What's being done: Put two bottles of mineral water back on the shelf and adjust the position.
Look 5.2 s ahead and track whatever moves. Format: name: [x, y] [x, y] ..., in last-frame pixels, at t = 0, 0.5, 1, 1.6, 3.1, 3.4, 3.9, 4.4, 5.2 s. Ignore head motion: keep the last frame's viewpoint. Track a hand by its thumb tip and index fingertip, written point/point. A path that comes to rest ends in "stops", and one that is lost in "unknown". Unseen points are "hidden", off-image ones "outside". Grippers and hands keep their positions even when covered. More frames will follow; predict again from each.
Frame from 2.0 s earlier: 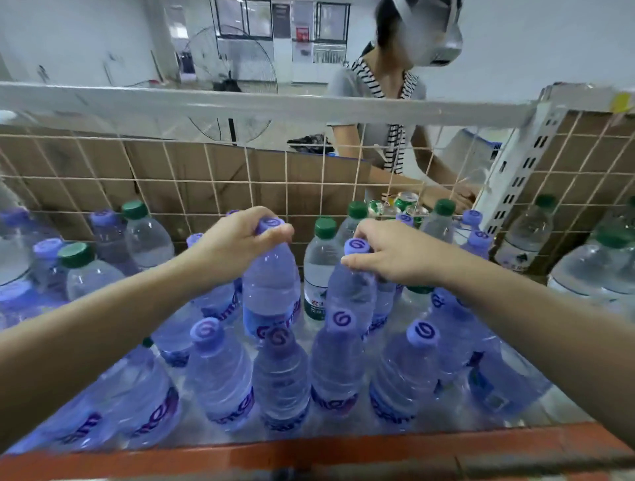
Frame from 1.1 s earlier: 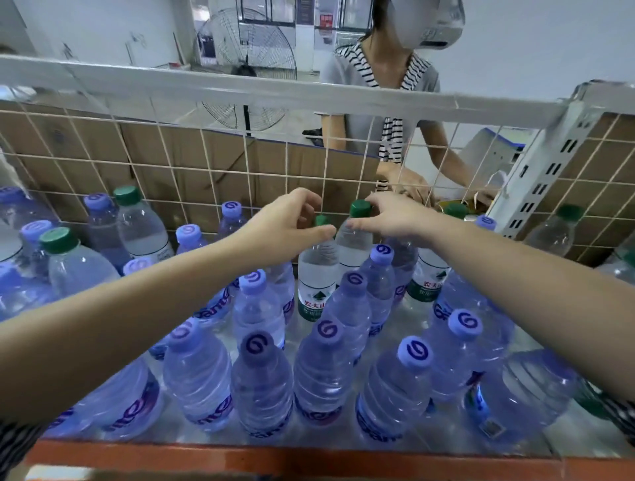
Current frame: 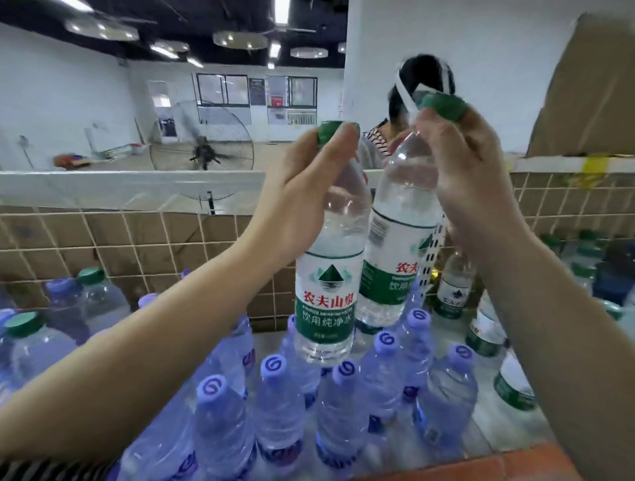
green-capped Nongfu Spring water bottle: [330, 253] outside outside outside outside outside outside outside outside
green-capped Nongfu Spring water bottle: [404, 223] outside outside outside outside outside outside stops
left hand: [349, 132]/[359, 168] outside outside outside outside outside outside outside outside
right hand: [419, 115]/[402, 128] outside outside outside outside outside outside outside outside

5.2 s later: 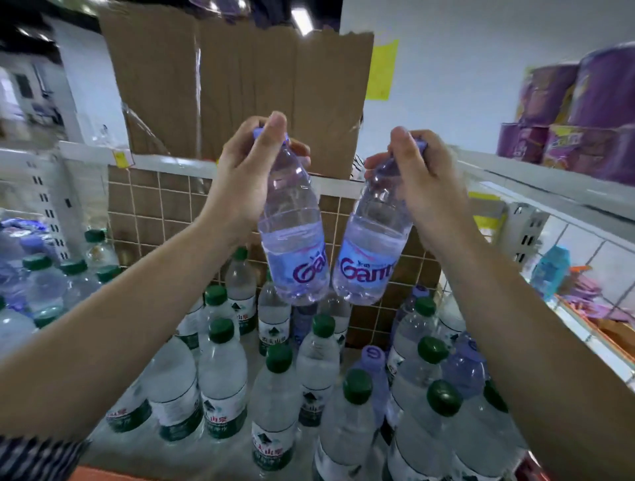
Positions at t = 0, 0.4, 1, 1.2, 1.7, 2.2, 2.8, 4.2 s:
blue-capped Ganten water bottle: [293, 226] [98, 359] outside outside outside outside outside outside
blue-capped Ganten water bottle: [375, 230] [229, 334] outside outside outside outside outside outside
left hand: [279, 120]/[286, 145] [96, 177]/[132, 232] outside outside outside outside outside outside
right hand: [391, 126]/[384, 148] [223, 181]/[225, 218] outside outside outside outside outside outside

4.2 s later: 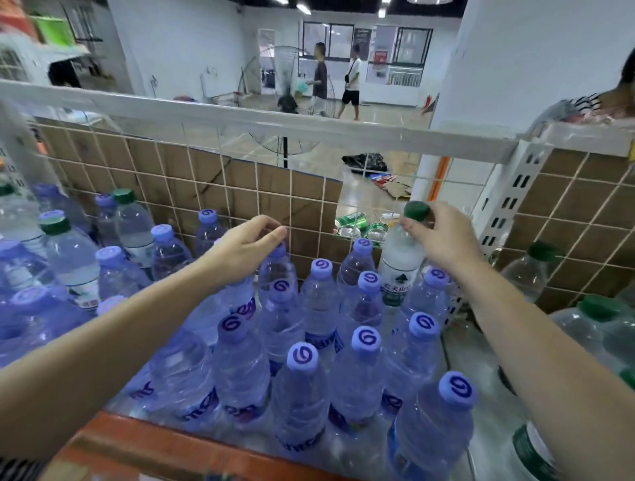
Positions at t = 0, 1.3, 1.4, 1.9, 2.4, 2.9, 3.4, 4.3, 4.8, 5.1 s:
green-capped Nongfu Spring water bottle: [402, 258] [78, 184] [79, 201] [89, 235] [65, 177] [208, 279] hidden hidden hidden hidden
green-capped Nongfu Spring water bottle: [75, 262] [75, 262] [75, 262] [61, 269] outside [142, 242] outside outside hidden hidden
left hand: [282, 227]/[285, 232] [78, 174]/[81, 182] [80, 198]/[84, 205] [86, 242]/[40, 232] outside [190, 36]/[215, 116] unknown
right hand: [398, 217]/[407, 211] [95, 88]/[113, 104] [96, 115]/[109, 125] [100, 167]/[114, 170] [82, 77]/[103, 90] [291, 7]/[290, 64] unknown

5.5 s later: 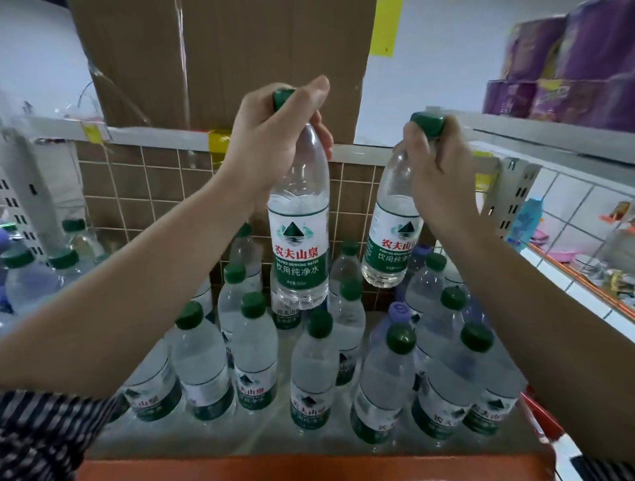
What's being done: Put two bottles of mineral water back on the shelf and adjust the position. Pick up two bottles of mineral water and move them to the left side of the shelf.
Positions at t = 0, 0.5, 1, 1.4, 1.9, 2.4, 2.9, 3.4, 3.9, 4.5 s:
green-capped Nongfu Spring water bottle: [399, 210] [384, 272] [381, 292] [380, 290] [380, 290] [380, 290] [380, 290] [380, 290] hidden hidden
green-capped Nongfu Spring water bottle: [299, 208] [305, 242] [307, 291] [306, 297] [306, 297] [306, 297] [306, 297] hidden hidden hidden
blue-capped Ganten water bottle: [321, 267] [321, 267] [321, 267] [321, 267] [321, 273] [320, 265] [335, 175] [308, 221] outside hidden
blue-capped Ganten water bottle: [385, 332] [385, 332] [385, 332] [385, 332] [389, 325] [409, 282] [437, 186] [397, 210] outside hidden
left hand: [325, 84]/[318, 126] [335, 173]/[332, 191] [331, 254]/[321, 265] [327, 262]/[323, 262] [331, 251]/[328, 239] [331, 245]/[319, 233] [339, 97]/[337, 108] [307, 84]/[307, 118] outside unknown
right hand: [409, 124]/[409, 134] [376, 238]/[395, 244] [372, 266]/[388, 264] [390, 302]/[383, 293] [396, 327]/[395, 313] [412, 253]/[407, 243] [439, 106]/[432, 115] [379, 95]/[371, 112] outside unknown

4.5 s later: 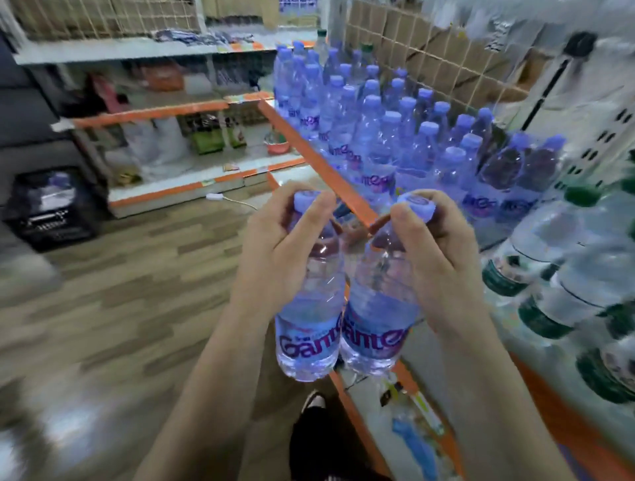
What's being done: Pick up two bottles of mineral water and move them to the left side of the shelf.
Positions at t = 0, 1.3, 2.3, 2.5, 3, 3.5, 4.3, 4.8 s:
blue-capped Ganten water bottle: [310, 296] [206, 79] outside outside [307, 38] [304, 58] stops
blue-capped Ganten water bottle: [384, 293] [232, 84] outside outside [335, 48] [330, 77] stops
green-capped Nongfu Spring water bottle: [320, 48] [320, 48] [320, 48] [320, 48] [320, 48] [320, 48] [318, 54] [321, 11]
green-capped Nongfu Spring water bottle: [364, 64] [364, 64] [364, 64] [364, 64] [364, 64] [364, 64] [355, 68] [339, 1]
left hand: [330, 192]/[325, 210] [223, 48]/[223, 58] outside outside [330, 18]/[331, 22] [320, 51]/[321, 46] [322, 42]/[328, 41] outside
right hand: [397, 201]/[391, 208] [237, 49]/[240, 58] outside outside [345, 17]/[354, 24] [333, 63]/[342, 64] [362, 54]/[366, 59] outside

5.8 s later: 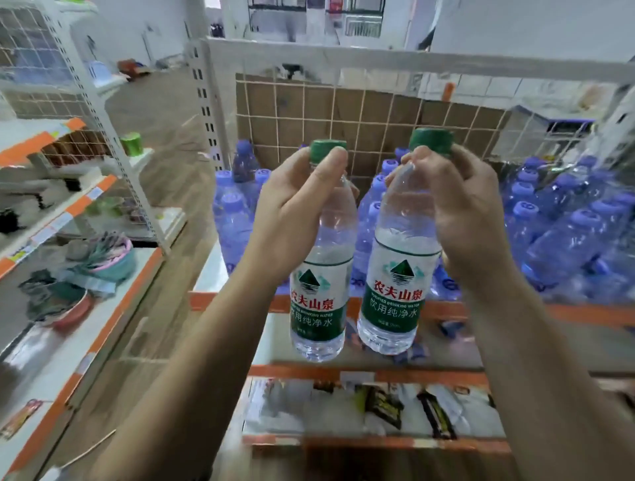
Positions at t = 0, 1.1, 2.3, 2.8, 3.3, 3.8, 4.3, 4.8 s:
green-capped Nongfu Spring water bottle: [322, 258] outside outside outside outside outside outside outside
green-capped Nongfu Spring water bottle: [403, 250] outside outside outside outside outside outside outside
left hand: [334, 152]/[339, 182] outside outside outside outside outside outside outside
right hand: [413, 149]/[402, 162] outside outside outside outside outside outside outside

